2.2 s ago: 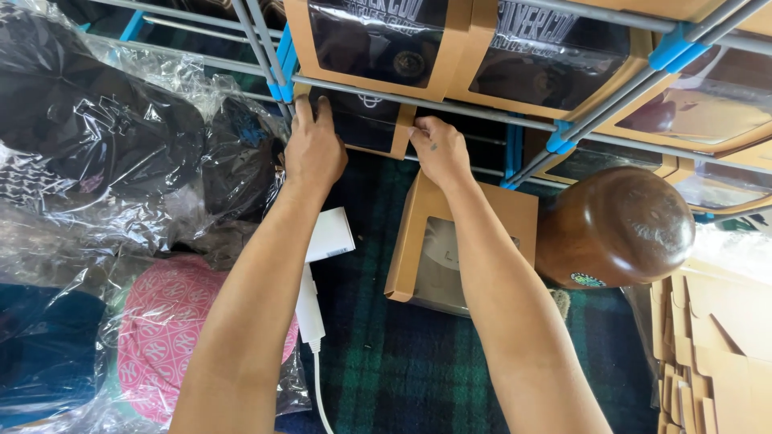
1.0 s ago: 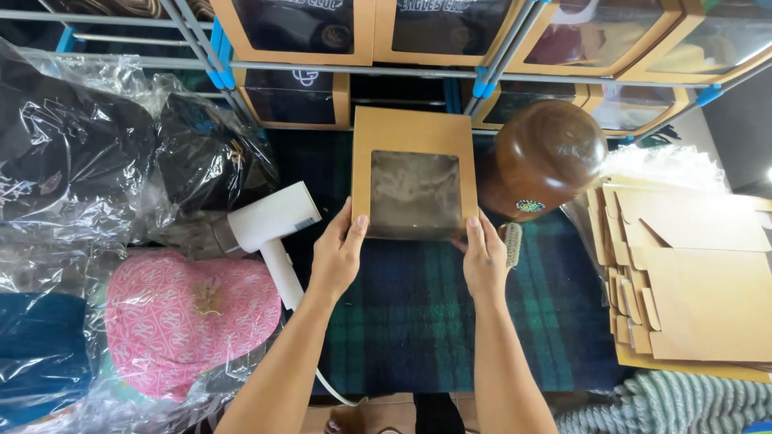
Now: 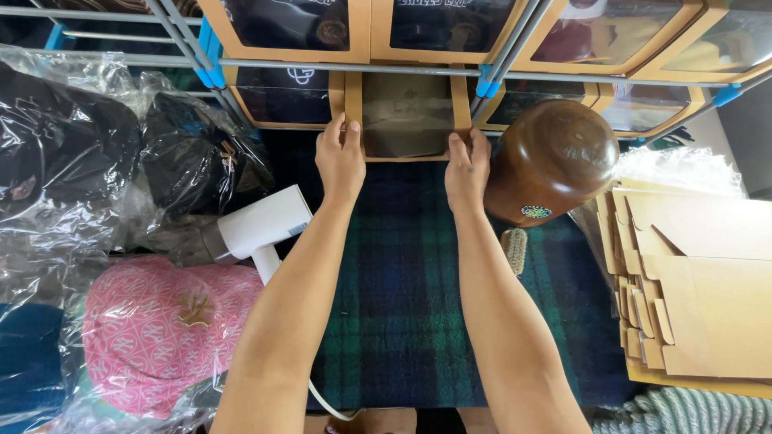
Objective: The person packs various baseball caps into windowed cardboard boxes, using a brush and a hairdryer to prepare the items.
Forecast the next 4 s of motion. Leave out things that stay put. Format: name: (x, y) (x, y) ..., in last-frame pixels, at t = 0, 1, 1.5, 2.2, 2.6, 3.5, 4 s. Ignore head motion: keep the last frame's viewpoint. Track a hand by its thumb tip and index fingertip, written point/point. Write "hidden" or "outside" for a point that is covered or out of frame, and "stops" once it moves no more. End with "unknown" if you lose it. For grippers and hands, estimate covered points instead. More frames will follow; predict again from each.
left hand: (352, 125)/(340, 117) (367, 114)/(352, 86) (368, 115)/(355, 84) (368, 122)/(359, 90) (277, 122)/(251, 86) (288, 136)/(269, 90) (403, 378)/(412, 358)
right hand: (457, 136)/(471, 129) (445, 134)/(461, 114) (446, 129)/(460, 107) (443, 133)/(455, 114) (363, 136)/(361, 95) (377, 155)/(375, 119) (454, 352)/(443, 337)

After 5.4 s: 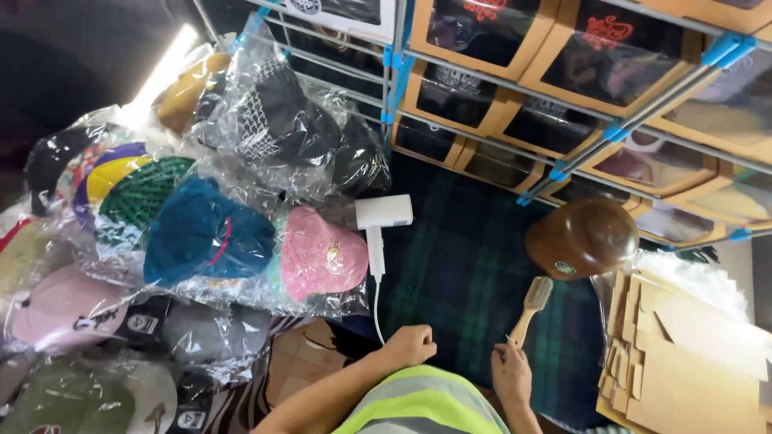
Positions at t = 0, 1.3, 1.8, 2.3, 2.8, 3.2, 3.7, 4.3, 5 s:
stack of black caps in plastic bags: (280, 127) (294, 132) (286, 137) (248, 115) (244, 133) (243, 124) (249, 119) stops
white hair dryer: (380, 217) (380, 217) (380, 217) (380, 217) (380, 217) (380, 217) (384, 218) (441, 235) (356, 148)
left hand: (435, 346)/(424, 349) (266, 121)/(244, 112) (243, 137)/(228, 140) (175, 93)/(151, 91) (192, 112)/(184, 117) (198, 106)/(179, 88) (202, 107)/(220, 52) (285, 94)/(284, 66) (268, 46)/(258, 36)
right hand: (496, 353)/(496, 347) (351, 153)/(372, 139) (333, 155)/(356, 145) (327, 161)/(354, 136) (311, 174)/(329, 140) (314, 168)/(344, 147) (368, 246)/(383, 240) (421, 248)/(452, 250) (338, 55)/(348, 42)

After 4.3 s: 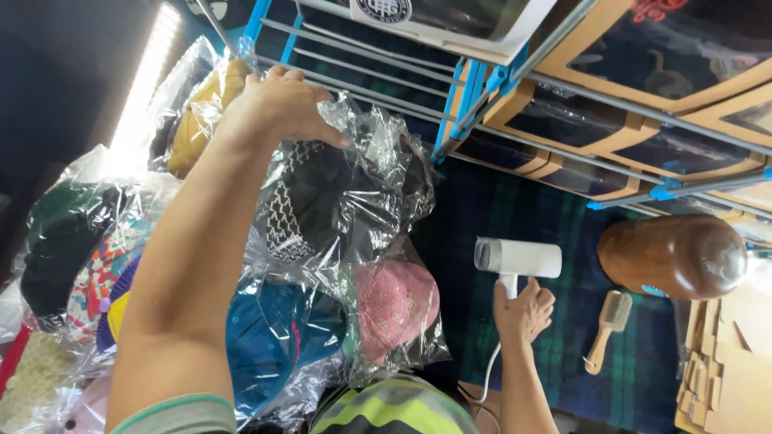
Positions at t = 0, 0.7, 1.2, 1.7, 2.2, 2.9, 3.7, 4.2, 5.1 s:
white hair dryer: (516, 262) (501, 255) stops
white windowed box with maroon cap: (452, 18) (452, 18) outside outside outside outside outside outside outside
left hand: (352, 147)/(334, 93) (327, 86)/(306, 67) outside outside outside outside outside outside (348, 322)/(379, 266)
right hand: (499, 284)/(532, 281) (442, 103)/(456, 83) outside outside (274, 5)/outside outside (476, 14)/outside (476, 20)/outside (403, 361)/(413, 328)

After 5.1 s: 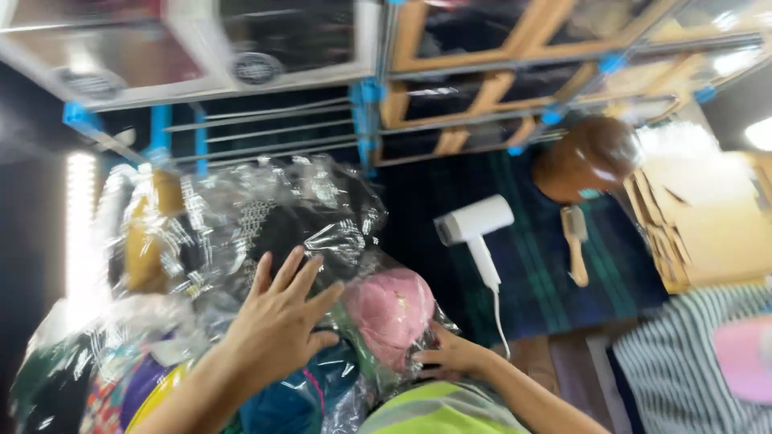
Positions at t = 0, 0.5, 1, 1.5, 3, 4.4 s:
white hair dryer: (475, 225) (475, 225) (476, 227) (398, 230) (438, 227) (438, 227)
wooden brush: (575, 242) (575, 242) (588, 234) (626, 248) (625, 241) (625, 241)
brown wooden hat block: (587, 160) (587, 160) (587, 160) (587, 160) (526, 222) (503, 211)
left hand: (340, 339)/(343, 280) (343, 329)/(330, 292) (507, 258)/(468, 261) (420, 261)/(403, 266) (551, 225)/(501, 220) outside
right hand: (412, 355)/(411, 326) (404, 346)/(407, 303) (574, 265)/(600, 245) (615, 265)/(633, 246) (571, 213)/(568, 200) outside

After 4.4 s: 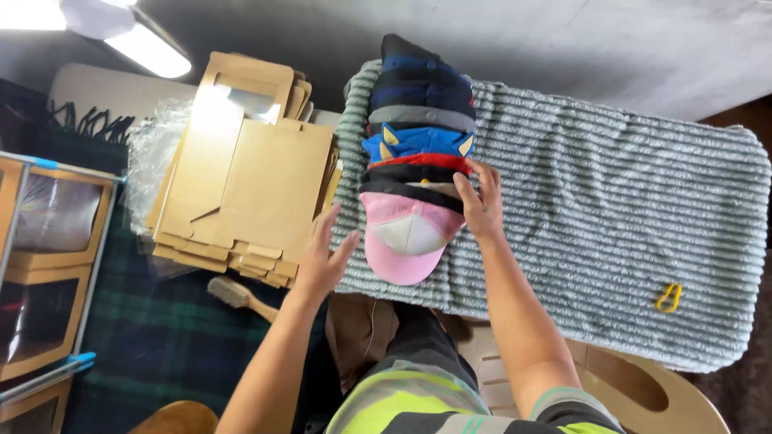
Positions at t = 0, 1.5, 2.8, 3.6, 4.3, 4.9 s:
pink and white trucker cap: (408, 235) (407, 271) outside outside outside outside
left hand: (354, 235)/(342, 205) (389, 247)/(384, 244) outside outside outside outside
right hand: (460, 176)/(466, 161) (418, 254)/(434, 253) outside outside outside (123, 413)/(110, 418)

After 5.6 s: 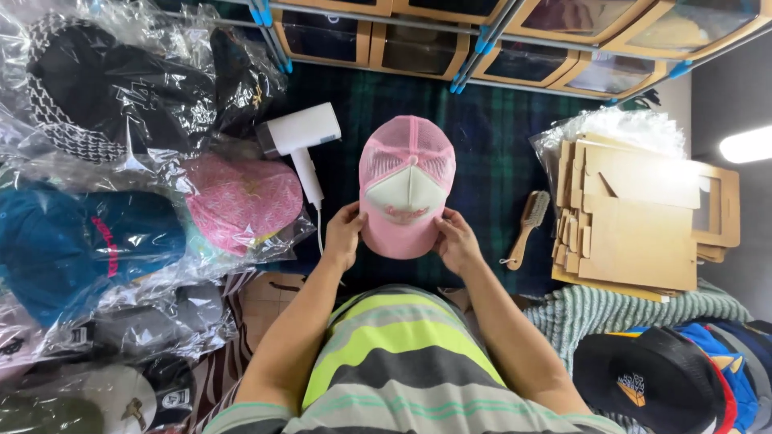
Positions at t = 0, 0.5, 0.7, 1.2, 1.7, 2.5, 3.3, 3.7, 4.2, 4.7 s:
wooden brush: (528, 227) (528, 227) (528, 227) (528, 227) (528, 227) (528, 227) (423, 145) (462, 142) (463, 136) (419, 147)
left hand: (366, 209)/(363, 203) (402, 121)/(405, 108) (396, 117)/(401, 117) (363, 138)/(371, 144) (364, 212)/(365, 203) (349, 174)/(339, 170) (375, 236)/(370, 229) (374, 236)/(369, 227) (364, 160)/(365, 152) (368, 219)/(360, 209)
right hand: (437, 217)/(437, 209) (436, 134)/(437, 115) (440, 120)/(428, 115) (461, 138)/(449, 143) (440, 220)/(444, 211) (496, 190)/(508, 187) (440, 171)/(448, 178) (468, 181)/(471, 163) (462, 161)/(452, 171) (439, 169)/(439, 146)

